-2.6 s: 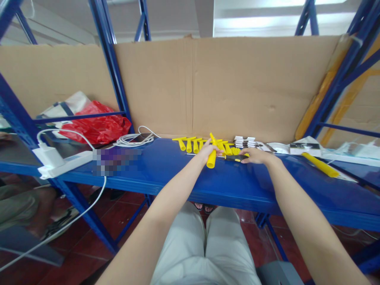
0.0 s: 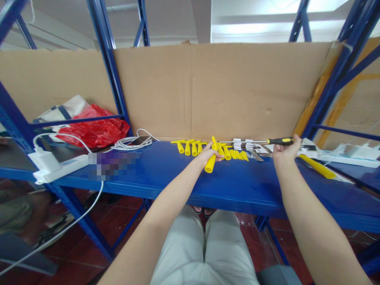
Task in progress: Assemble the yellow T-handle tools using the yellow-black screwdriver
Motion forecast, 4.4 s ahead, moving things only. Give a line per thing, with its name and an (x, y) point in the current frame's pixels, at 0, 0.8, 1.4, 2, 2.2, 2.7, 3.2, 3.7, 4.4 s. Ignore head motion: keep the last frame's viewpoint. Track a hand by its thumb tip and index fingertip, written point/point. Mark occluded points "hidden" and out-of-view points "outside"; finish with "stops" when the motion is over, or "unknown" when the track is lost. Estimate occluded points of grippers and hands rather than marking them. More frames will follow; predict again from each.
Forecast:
right hand: (292, 133)/(291, 139) (293, 136)/(293, 140) (292, 140)/(293, 144) (291, 142)/(292, 146) (292, 136)/(290, 140) unknown

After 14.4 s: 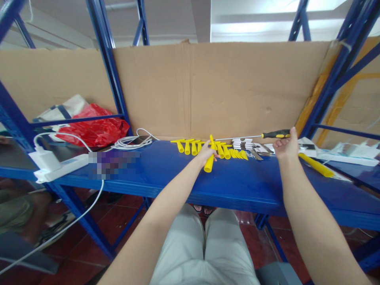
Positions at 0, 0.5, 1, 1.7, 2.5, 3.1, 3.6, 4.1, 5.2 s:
yellow T-handle tool: (211, 157) (211, 156) (210, 156) (213, 156) (217, 158) (217, 161) (216, 158) (218, 155) (199, 145)
yellow-black screwdriver: hidden (263, 138) (261, 144) (240, 150) (234, 160) stops
black-and-white label card: hidden hidden hidden hidden (262, 148) (263, 149) (264, 147) (267, 142) (222, 132)
left hand: (218, 153)/(211, 140) (216, 152)/(211, 136) (213, 153)/(214, 145) (218, 153)/(217, 147) (222, 155)/(222, 150) (220, 157)/(221, 150) (220, 154)/(221, 146) (221, 153)/(218, 144) (195, 138)/(189, 137)

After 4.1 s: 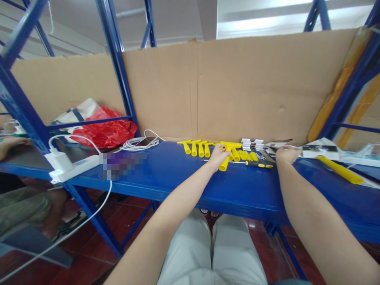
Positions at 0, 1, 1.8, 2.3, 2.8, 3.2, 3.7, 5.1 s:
yellow T-handle tool: (226, 158) (206, 147) (202, 148) (215, 153) (230, 159) (232, 161) (229, 157) (228, 160)
black-and-white label card: (280, 143) (231, 132) (219, 144) (217, 142) (220, 141) (221, 140) (231, 137) (227, 139)
left hand: (230, 155)/(226, 145) (202, 140)/(196, 138) (200, 137)/(188, 140) unknown
right hand: (281, 148)/(279, 147) (240, 133)/(244, 134) (229, 142)/(233, 143) (226, 142)/(231, 144) (227, 141)/(233, 143) (230, 141)/(234, 143) (238, 142)/(243, 141) (234, 145)/(236, 145)

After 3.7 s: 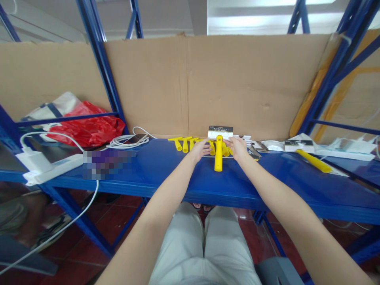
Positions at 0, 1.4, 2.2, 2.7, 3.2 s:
yellow T-handle tool: (218, 153) (218, 155) (225, 158) (228, 158) (231, 156)
left hand: (209, 137)/(210, 140) (225, 152)/(214, 133) (225, 154)/(218, 133) (217, 151)/(216, 134) (213, 147)/(206, 131)
right hand: (227, 138)/(231, 137) (223, 141)/(226, 141) (219, 147)/(219, 143) (218, 151)/(212, 144) (224, 149)/(219, 142)

